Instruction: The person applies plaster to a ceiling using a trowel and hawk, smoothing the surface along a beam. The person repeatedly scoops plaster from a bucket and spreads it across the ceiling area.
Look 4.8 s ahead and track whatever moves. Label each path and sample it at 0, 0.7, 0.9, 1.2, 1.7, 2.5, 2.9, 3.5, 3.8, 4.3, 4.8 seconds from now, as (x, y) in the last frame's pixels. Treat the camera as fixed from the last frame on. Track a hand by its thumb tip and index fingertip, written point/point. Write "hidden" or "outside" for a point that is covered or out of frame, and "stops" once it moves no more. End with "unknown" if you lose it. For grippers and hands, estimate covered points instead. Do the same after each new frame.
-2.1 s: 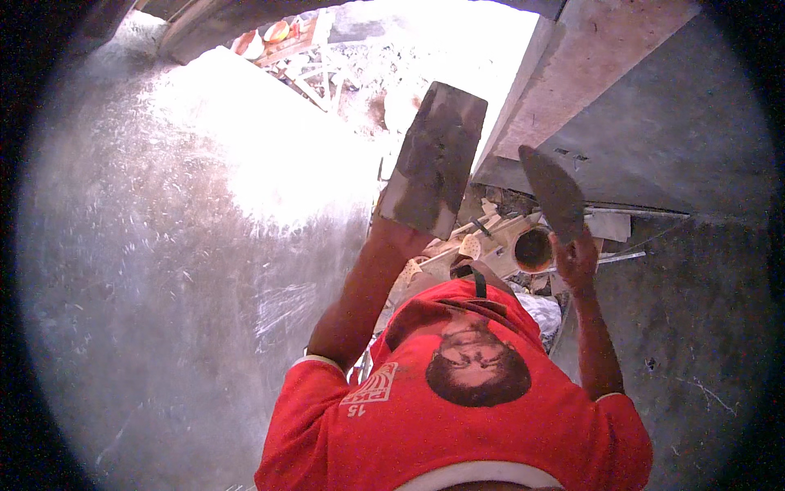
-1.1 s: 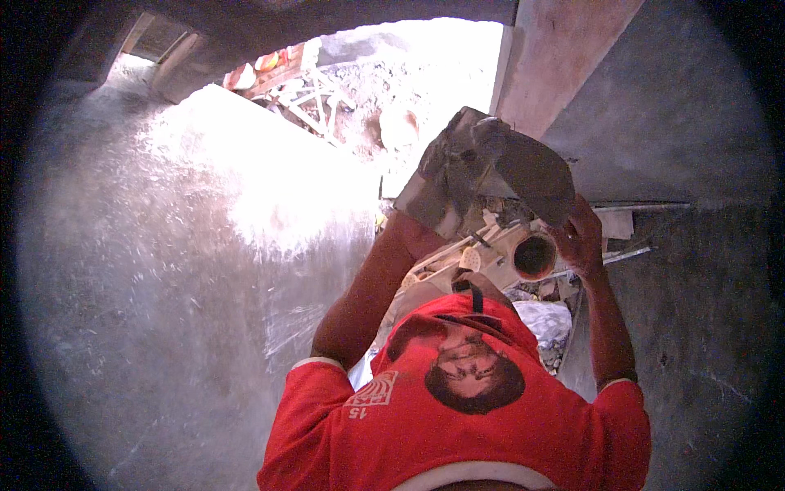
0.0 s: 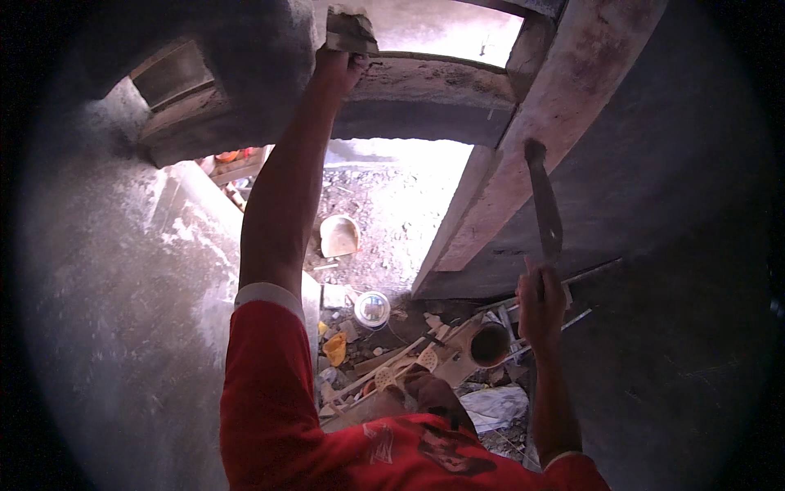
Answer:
pointed trowel with wooden handle: (549, 225) (531, 58) (533, 62) (536, 68) (528, 59) (550, 83) (537, 54) (559, 80) (561, 100) (520, 63) (518, 65)
rectangular plastering hawk (float): (351, 31) (365, 39) (368, 42) (367, 41) (369, 42) (372, 43) (367, 42) (364, 39) (365, 36) (357, 34) (354, 37)
left hand: (355, 40)/(356, 37) (372, 57)/(370, 45) (372, 58)/(372, 47) (378, 60)/(373, 46) (376, 62)/(375, 48) (377, 62)/(375, 47) (374, 62)/(372, 49) (373, 64)/(370, 46) (369, 65)/(368, 52) (364, 64)/(364, 48) (361, 63)/(360, 48)
right hand: (523, 283)/(528, 272) (507, 99)/(512, 95) (529, 87)/(524, 85) (540, 105)/(525, 106) (519, 87)/(508, 89) (515, 123)/(514, 121) (511, 81)/(507, 80) (534, 118)/(523, 114) (521, 138)/(510, 135) (482, 81)/(478, 94) (485, 86)/(479, 88)

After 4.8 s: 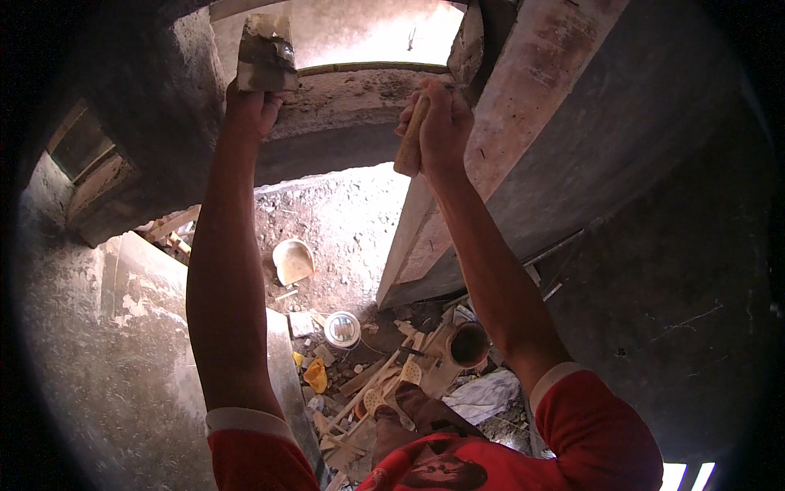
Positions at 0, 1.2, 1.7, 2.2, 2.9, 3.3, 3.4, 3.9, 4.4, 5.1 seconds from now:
pointed trowel with wooden handle: (466, 59) (483, 65) (473, 96) (496, 87) (473, 158) (491, 257) (501, 252) (376, 348) (455, 346) (445, 330)
rectangular plastering hawk (float): (267, 54) (269, 52) (265, 54) (274, 51) (273, 51) (266, 82) (274, 116) (345, 369) (314, 353) (366, 353)
left hand: (280, 84)/(276, 66) (280, 88)/(276, 66) (278, 88)/(277, 70) (285, 86)/(282, 65) (283, 86)/(275, 66) (288, 105)/(272, 80) (306, 139)/(287, 109) (387, 380)/(379, 346) (339, 377)/(328, 355) (352, 352)/(374, 337)
right hand: (429, 89)/(421, 91) (455, 99)/(447, 114) (449, 154)/(438, 168) (460, 132)/(448, 141) (454, 243)/(456, 229) (482, 330)/(476, 316) (490, 340)/(479, 324) (451, 374)/(426, 403) (495, 398)/(489, 388) (486, 342)/(482, 329)

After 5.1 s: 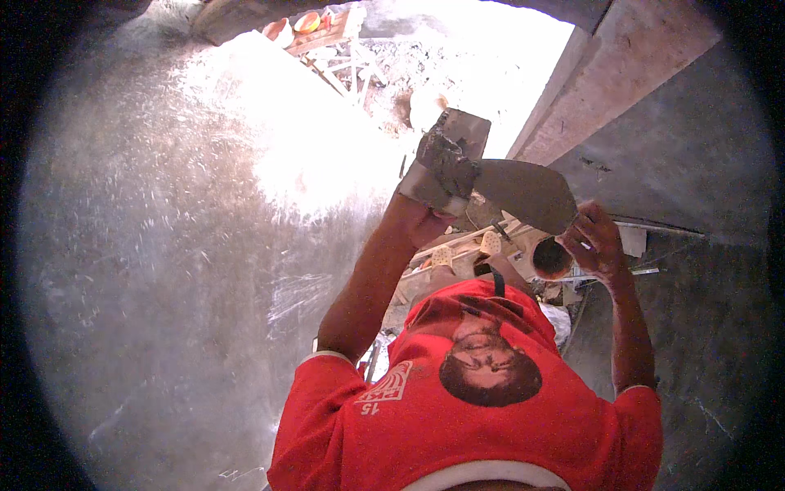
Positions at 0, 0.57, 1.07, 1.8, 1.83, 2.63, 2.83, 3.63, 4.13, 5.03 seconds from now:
pointed trowel with wooden handle: (535, 196) (587, 109) outside outside outside outside (645, 1) outside outside outside
rectangular plastering hawk (float): (445, 161) (439, 168) (390, 212) (370, 218) (370, 219) (372, 210) (368, 210) (357, 207) stops
left hand: (432, 152)/(460, 149) (455, 186)/(459, 160) (408, 231)/(402, 208) (390, 246)/(385, 224) (387, 244)/(382, 224) (388, 231)/(387, 213) (381, 230)/(381, 215) (346, 213)/(368, 202) stops
right hand: (566, 236)/(569, 217) (574, 172)/(581, 159) (610, 35)/(616, 42) (582, 20)/(589, 24) (575, 8)/(580, 14) outside (594, 22)/(592, 21) outside outside outside

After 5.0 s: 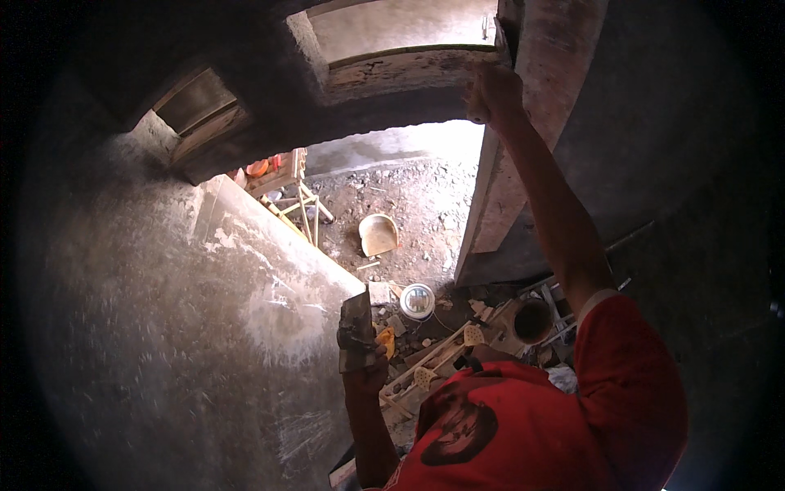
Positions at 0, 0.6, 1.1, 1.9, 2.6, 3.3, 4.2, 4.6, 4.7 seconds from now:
pointed trowel with wooden handle: (503, 49) (503, 55) (504, 45) (502, 57) (580, 105) (451, 254) (513, 346) (546, 348) (551, 349)
rectangular plastering hawk (float): (357, 331) (363, 325) (360, 328) (353, 331) (357, 327) (378, 327) (423, 331) (491, 326) (498, 327)
left hand: (348, 338)/(367, 325) (356, 332)/(368, 321) (353, 336)/(369, 326) (346, 337)/(361, 326) (353, 339)/(362, 326) (394, 349)/(388, 314) (421, 336)/(428, 334) (495, 333)/(500, 316) (494, 342)/(502, 329)
right hand: (470, 69)/(473, 75) (471, 78)/(471, 84) (479, 54)/(477, 58) (477, 87)/(477, 92) (551, 160)/(546, 148) (482, 321)/(479, 304) (505, 382)/(515, 376) (529, 385)/(531, 381) (535, 384)/(537, 380)

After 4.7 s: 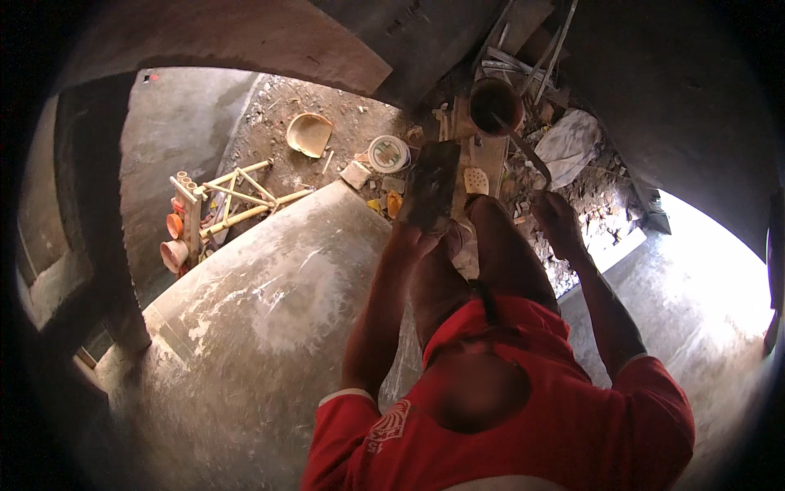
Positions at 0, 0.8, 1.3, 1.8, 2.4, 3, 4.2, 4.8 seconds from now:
pointed trowel with wooden handle: (527, 152) (496, 136) (506, 114) (518, 104) (513, 136) (499, 124) (507, 117) (500, 112)
rectangular plastering hawk (float): (430, 185) (478, 116) (480, 115) (498, 112) (468, 109) (476, 109) (478, 113) (481, 113)
left hand: (440, 206)/(437, 185) (476, 118)/(475, 122) (478, 119)/(480, 122) (492, 110)/(494, 111) (484, 114)/(486, 109) (474, 108)/(476, 110) (474, 114)/(479, 116) (480, 109)/(482, 114)
right hand: (534, 211)/(535, 202) (507, 166)/(511, 165) (509, 130)/(509, 132) (531, 128)/(524, 129) (529, 156)/(529, 148) (507, 152)/(509, 144) (508, 136)/(512, 130) (523, 134)/(509, 136)

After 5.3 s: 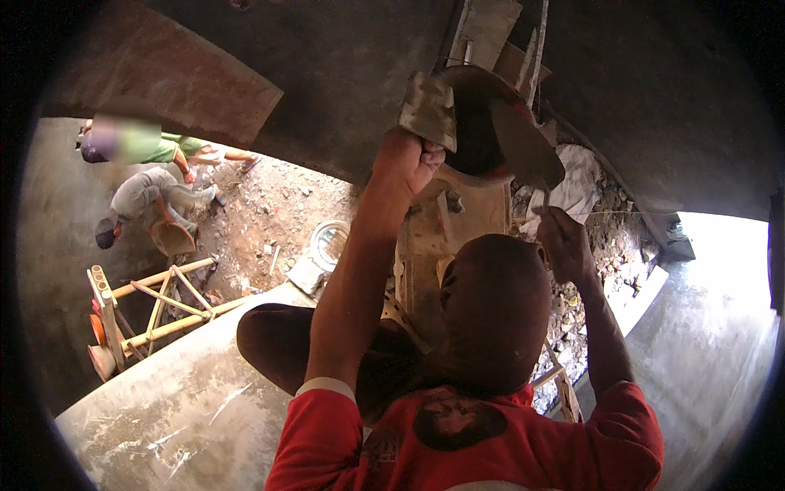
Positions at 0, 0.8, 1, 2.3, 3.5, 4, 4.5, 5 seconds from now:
pointed trowel with wooden handle: (531, 153) (491, 152) (470, 156) (538, 131) (539, 105) (484, 123) (489, 188) (472, 113)
rectangular plastering hawk (float): (429, 112) (431, 140) (440, 137) (425, 136) (421, 136) (432, 139) (413, 118) (427, 133)
left hand: (424, 117)/(427, 116) (421, 132)/(430, 144) (424, 148)/(429, 153) (418, 135)/(399, 122) (412, 134)/(405, 137) (424, 135)/(436, 130) (403, 120)/(425, 114) (422, 123)/(458, 128)
right hand: (538, 230)/(533, 219) (510, 194)/(513, 180) (509, 210)/(508, 193) (548, 181)/(558, 158) (535, 172)/(534, 156) (532, 161)/(506, 181) (533, 226)/(524, 232) (484, 182)/(491, 151)

